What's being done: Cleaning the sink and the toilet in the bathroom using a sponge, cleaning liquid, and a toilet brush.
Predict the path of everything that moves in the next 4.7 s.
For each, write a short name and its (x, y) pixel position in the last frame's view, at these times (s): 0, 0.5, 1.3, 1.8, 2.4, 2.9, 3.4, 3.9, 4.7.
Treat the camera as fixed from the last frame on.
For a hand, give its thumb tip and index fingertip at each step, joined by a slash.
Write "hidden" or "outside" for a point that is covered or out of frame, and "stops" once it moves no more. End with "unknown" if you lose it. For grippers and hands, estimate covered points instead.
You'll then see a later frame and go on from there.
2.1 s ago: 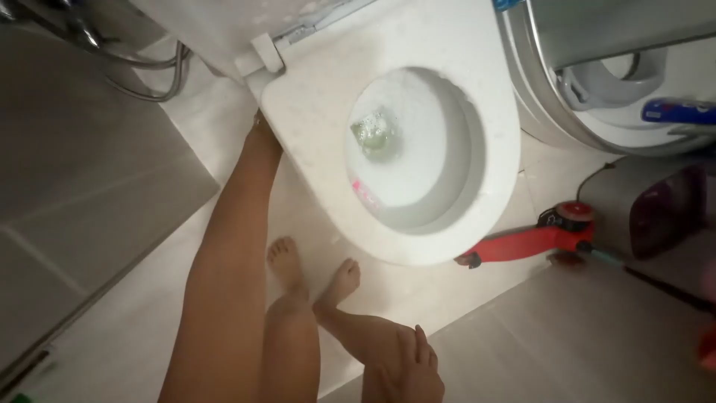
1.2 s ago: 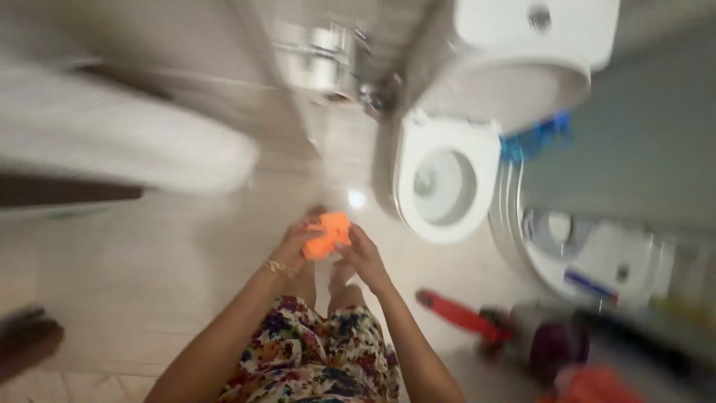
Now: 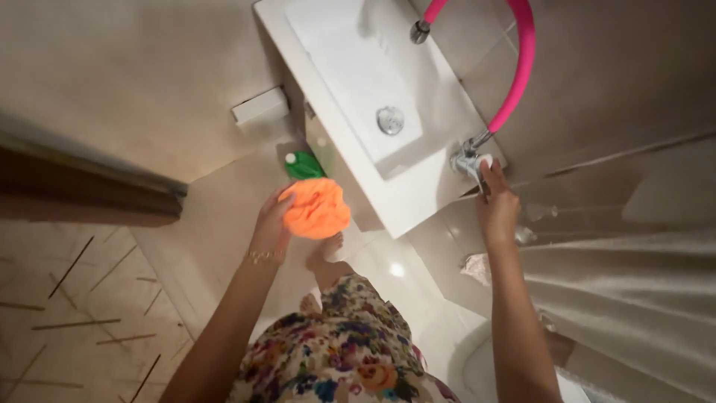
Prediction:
orange cleaning cloth: (315, 208) (328, 134) (358, 166) (374, 163) (367, 153) (357, 123) (352, 107) (278, 119) (293, 182)
purple bottle with black pump: hidden (225, 65) (225, 65) (225, 65) (225, 65) (225, 65) (279, 42) (235, 131) (264, 107)
chrome faucet lever: (479, 174) (454, 193) (505, 226) (495, 218) (516, 219) stops
left hand: (291, 196)/(298, 184) (321, 119)/(323, 110) (353, 144)/(359, 150) (375, 151)/(376, 140) (341, 161)/(342, 151) (283, 108)/(241, 80) (306, 71)/(271, 46) (258, 167)/(237, 133) (286, 122)/(261, 97)
right hand: (484, 195)/(485, 165) (467, 213)/(450, 182) (374, 181)/(374, 169) (481, 210)/(505, 196) (366, 158)/(374, 144) (343, 143)/(356, 120) (355, 115)/(357, 95) (277, 142)/(275, 115) (298, 215)/(288, 205)

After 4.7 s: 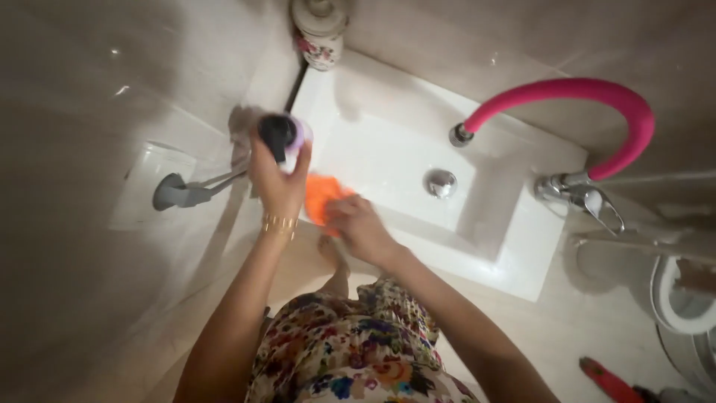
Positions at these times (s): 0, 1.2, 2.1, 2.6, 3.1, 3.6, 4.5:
orange cleaning cloth: (326, 200) (555, 254) (554, 178) (496, 129) (550, 141) (396, 55) (437, 112)
purple bottle with black pump: (285, 137) (308, 79) (308, 79) (308, 79) (319, 71) (319, 46) (370, 97)
left hand: (309, 143)/(274, 121) (316, 127)/(279, 113) (416, 246)/(418, 238) (373, 226)/(379, 222) (362, 95)/(316, 58) (353, 70)/(305, 34) (375, 180)/(363, 148)
right hand: (339, 234)/(326, 227) (542, 278)/(537, 268) (532, 183)/(575, 171) (474, 128)/(480, 120) (548, 136)/(549, 130) (375, 86)/(378, 53) (418, 130)/(422, 119)

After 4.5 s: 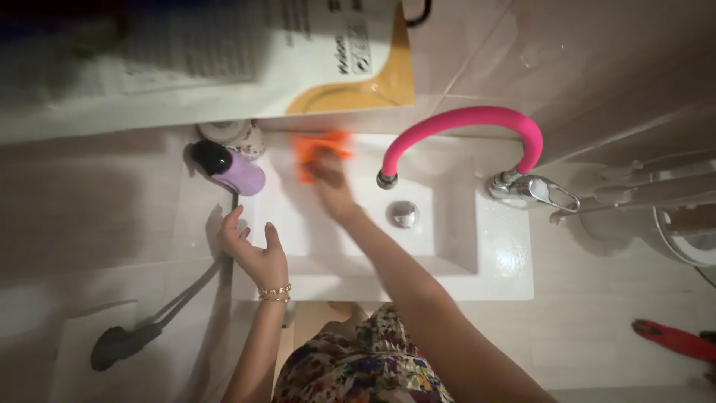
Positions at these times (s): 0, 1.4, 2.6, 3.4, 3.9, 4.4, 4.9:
orange cleaning cloth: (320, 151) (416, 203) (359, 191) (522, 275) (381, 226) (366, 187) (364, 211)
chrome faucet lever: (552, 194) (552, 194) (552, 194) (552, 194) (552, 194) (522, 187) (522, 193)
left hand: (269, 228)/(237, 211) (291, 306)/(291, 304) (300, 313)/(302, 313) (367, 273)/(370, 275) (381, 230)/(371, 216) (359, 191)/(358, 183) (356, 194)/(350, 200)
right hand: (311, 171)/(312, 161) (412, 224)/(410, 206) (324, 198)/(354, 178) (513, 297)/(505, 276) (404, 235)/(396, 213) (499, 197)/(506, 172) (481, 210)/(500, 169)

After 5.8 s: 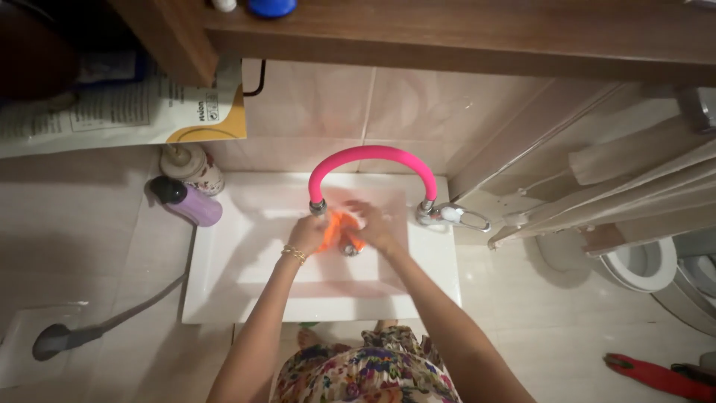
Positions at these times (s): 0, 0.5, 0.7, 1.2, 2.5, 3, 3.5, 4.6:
orange cleaning cloth: (338, 232) (313, 236) (315, 231) (303, 216) (319, 232) (311, 240) (324, 257) (431, 228)
chrome faucet lever: (464, 218) (464, 218) (464, 218) (464, 218) (464, 218) (464, 218) (464, 218) (432, 218)
left hand: (322, 213)/(321, 221) (298, 211)/(320, 220) (304, 202)/(314, 209) (299, 206)/(310, 210) (295, 217)/(299, 214) (305, 223)/(304, 217) (322, 220)/(324, 226) (389, 241)/(380, 246)
right hand: (349, 221)/(348, 208) (327, 211)/(322, 206) (335, 210)/(328, 214) (292, 227)/(284, 221) (344, 215)/(338, 210) (326, 237)/(329, 215) (315, 268)/(321, 264) (421, 226)/(423, 219)

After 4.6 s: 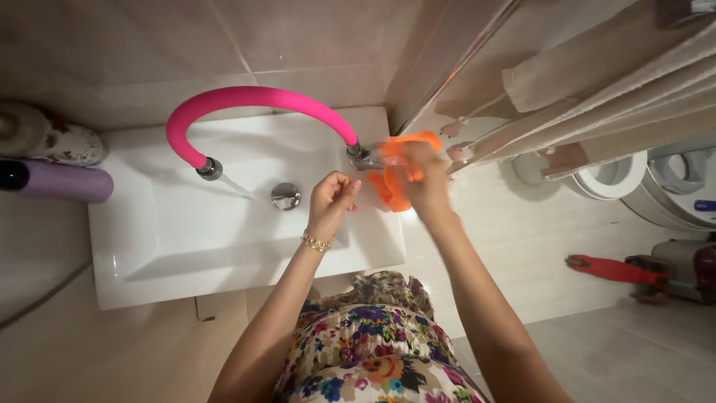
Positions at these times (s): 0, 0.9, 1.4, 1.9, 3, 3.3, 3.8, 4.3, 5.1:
orange cleaning cloth: (403, 166) (407, 196) (393, 175) (427, 183) (395, 93) (422, 163) (387, 155) (372, 126) (241, 138)
purple bottle with black pump: (54, 181) (54, 181) (54, 181) (54, 181) (54, 181) (54, 181) (54, 181) (54, 181) (25, 234)
chrome faucet lever: (397, 160) (405, 168) (432, 148) stops
left hand: (360, 185)/(350, 192) (322, 196)/(317, 204) (321, 201)/(317, 210) (327, 210)/(322, 218) (283, 220)/(278, 229) (303, 224)/(299, 233) (309, 232)/(303, 241) (174, 232)/(112, 233) (118, 217)/(99, 218)
right hand: (391, 166)/(392, 157) (426, 191)/(425, 182) (385, 155)/(395, 141) (409, 207)/(409, 180) (391, 135)/(389, 119) (418, 187)/(420, 171) (383, 162)/(383, 141) (376, 103)/(391, 100) (207, 132)/(234, 118)

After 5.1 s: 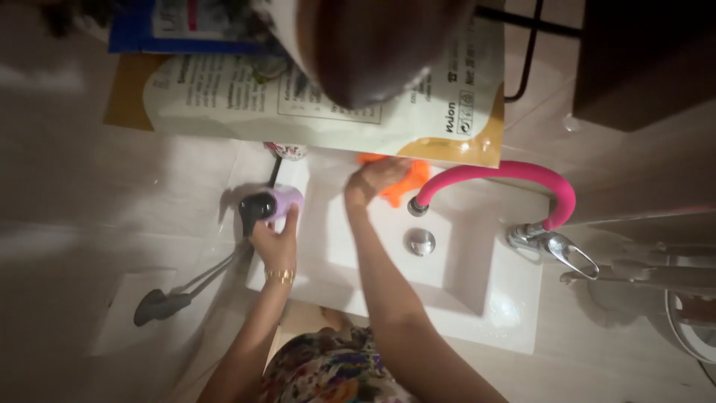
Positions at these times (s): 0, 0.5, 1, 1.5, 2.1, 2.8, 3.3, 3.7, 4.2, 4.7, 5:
orange cleaning cloth: (401, 177) (297, 177) (259, 240) (328, 276) (450, 306) (431, 332) (473, 287) (412, 266) (364, 240) (388, 253) (380, 258)
purple bottle with black pump: (274, 206) (182, 272) (224, 210) (231, 179) (227, 173) (259, 219) stops
chrome faucet lever: (572, 255) (572, 255) (572, 255) (572, 255) (572, 255) (572, 255) (572, 255) (572, 255) (524, 249) (554, 288) (554, 288)
left hand: (295, 207)/(275, 200) (253, 268)/(224, 248) (269, 205)/(246, 198) (260, 172)/(219, 176) (251, 172)/(224, 180) (382, 310)/(383, 302) (461, 314)/(459, 274) (413, 274)/(407, 257) (361, 229)/(360, 226) (367, 228)/(374, 222) (381, 232)/(378, 229)
right hand: (375, 161)/(403, 158) (301, 182)/(308, 166) (241, 274)/(251, 238) (328, 310)/(315, 294) (470, 339)/(456, 328) (448, 335)/(451, 315) (475, 301)/(497, 283) (414, 299)/(426, 276) (514, 263)/(517, 237) (489, 262)/(490, 253) (383, 241)/(381, 232)

